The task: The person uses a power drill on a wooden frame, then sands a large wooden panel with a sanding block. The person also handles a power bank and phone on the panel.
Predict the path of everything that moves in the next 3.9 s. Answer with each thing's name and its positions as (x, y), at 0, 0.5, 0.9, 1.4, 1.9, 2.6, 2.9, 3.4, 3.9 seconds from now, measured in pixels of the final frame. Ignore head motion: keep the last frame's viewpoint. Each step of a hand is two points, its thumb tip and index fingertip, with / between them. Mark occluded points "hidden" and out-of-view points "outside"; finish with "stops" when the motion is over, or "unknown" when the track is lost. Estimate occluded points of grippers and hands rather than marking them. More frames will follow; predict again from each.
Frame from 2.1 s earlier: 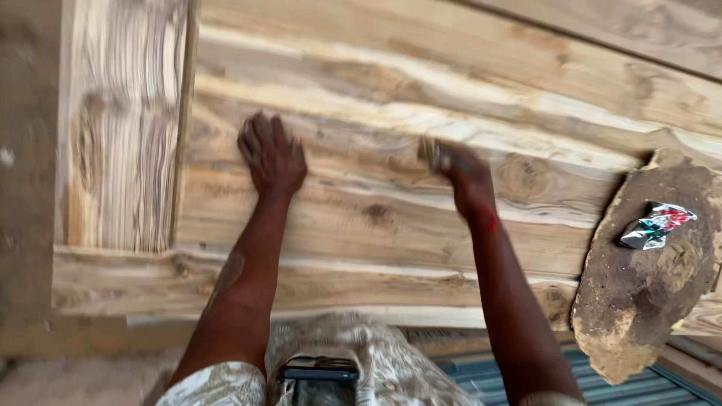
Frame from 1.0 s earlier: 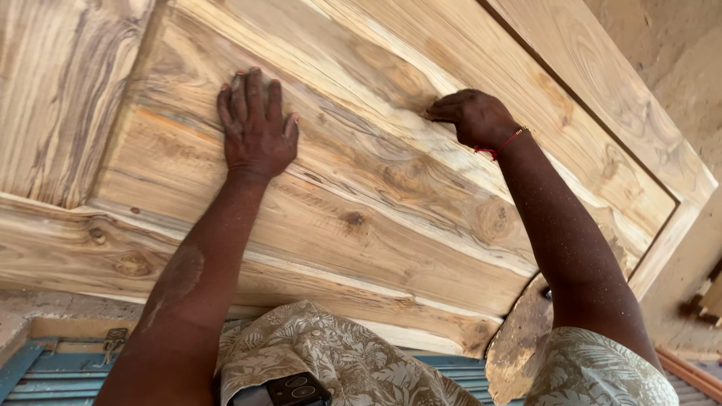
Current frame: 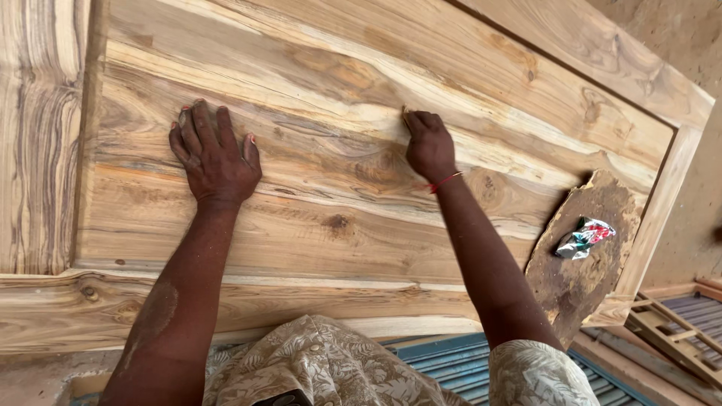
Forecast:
small metal putty scraper: (407, 116) (460, 117) (473, 132) (336, 111) (425, 262) (450, 298) (467, 269) (501, 283) (610, 286)
left hand: (249, 136)/(217, 110) (250, 142)/(219, 113) (251, 139)/(223, 112) (252, 137)/(222, 109) (254, 138)/(224, 108) (250, 142)/(216, 105) (306, 162)/(280, 138) (328, 177)/(301, 163) (330, 179)/(302, 172)
right hand: (418, 130)/(408, 116) (470, 128)/(456, 114) (471, 131)/(470, 132) (337, 127)/(338, 119) (430, 266)/(427, 249) (474, 297)/(456, 274) (475, 275)/(470, 258) (510, 289)/(509, 278) (605, 289)/(606, 283)

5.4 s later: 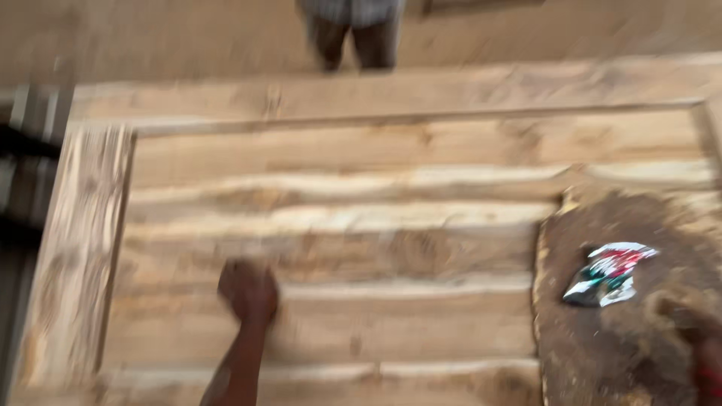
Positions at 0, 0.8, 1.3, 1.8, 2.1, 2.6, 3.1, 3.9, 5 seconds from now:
small metal putty scraper: (675, 312) (499, 324) (332, 212) (221, 117) (231, 113) (202, 124) (191, 122) (155, 134) hidden
left hand: (267, 271)/(244, 264) (273, 271)/(241, 263) (167, 257)/(150, 250) (167, 256)/(150, 247) (164, 256)/(148, 248) (165, 254)/(151, 247) (160, 256)/(148, 248) (158, 256)/(148, 249) (162, 255)/(156, 247)
right hand: (684, 306)/(692, 290) (514, 338)/(507, 317) (337, 216)/(336, 197) (231, 123)/(217, 121) (236, 113)/(227, 115) (216, 130)/(206, 129) (196, 121)/(190, 121) (156, 131)/(153, 128) (158, 111)/(152, 112)

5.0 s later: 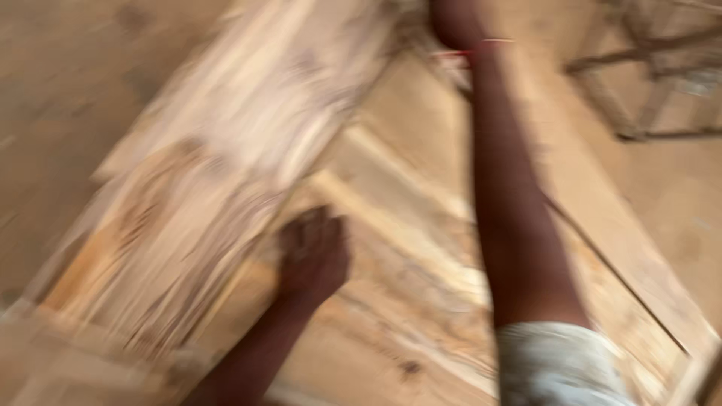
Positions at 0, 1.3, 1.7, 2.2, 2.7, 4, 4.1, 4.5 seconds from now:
small metal putty scraper: hidden (476, 101) (502, 133) (514, 120) (477, 94) (497, 129) (503, 140) (519, 137)
right hand: (424, 5)/outside (510, 104)/(472, 100) (529, 137)/(498, 134) (520, 123)/(510, 107) (494, 102)/(476, 91) (518, 144)/(496, 131) (524, 150)/(498, 139) (533, 143)/(515, 133)

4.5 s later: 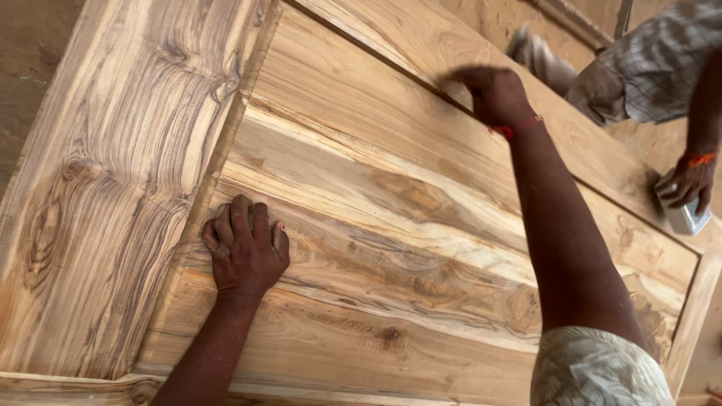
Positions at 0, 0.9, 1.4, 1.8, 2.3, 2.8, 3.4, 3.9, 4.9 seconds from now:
small metal putty scraper: (451, 81) (471, 102) (450, 96) (479, 102) hidden hidden (451, 99) (455, 97) (441, 85)
right hand: (468, 84)/(446, 78) (497, 112)/(471, 102) (469, 101)/(450, 97) (493, 110)/(482, 97) (462, 94)/(467, 98) (399, 43)/(404, 41) (464, 96)/(456, 92) (469, 94)/(460, 92) (456, 75)/(438, 77)

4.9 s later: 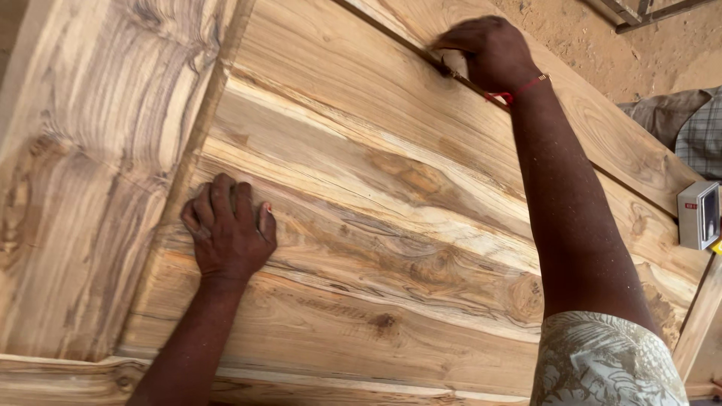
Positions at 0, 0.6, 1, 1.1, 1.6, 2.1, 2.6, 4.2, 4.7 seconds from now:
small metal putty scraper: (442, 56) (503, 78) (464, 79) (460, 76) (436, 52) (436, 42) (451, 72) hidden outside
right hand: (459, 45)/(439, 47) (508, 87)/(498, 70) (480, 82)/(470, 75) (475, 79)/(464, 70) (459, 62)/(442, 46) (462, 39)/(439, 39) (490, 71)/(451, 67) unknown

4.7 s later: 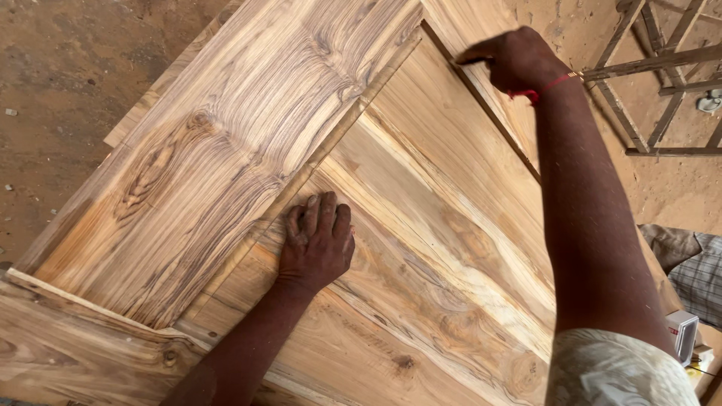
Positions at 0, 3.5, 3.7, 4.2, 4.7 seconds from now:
small metal putty scraper: (463, 61) hidden hidden (419, 1) hidden

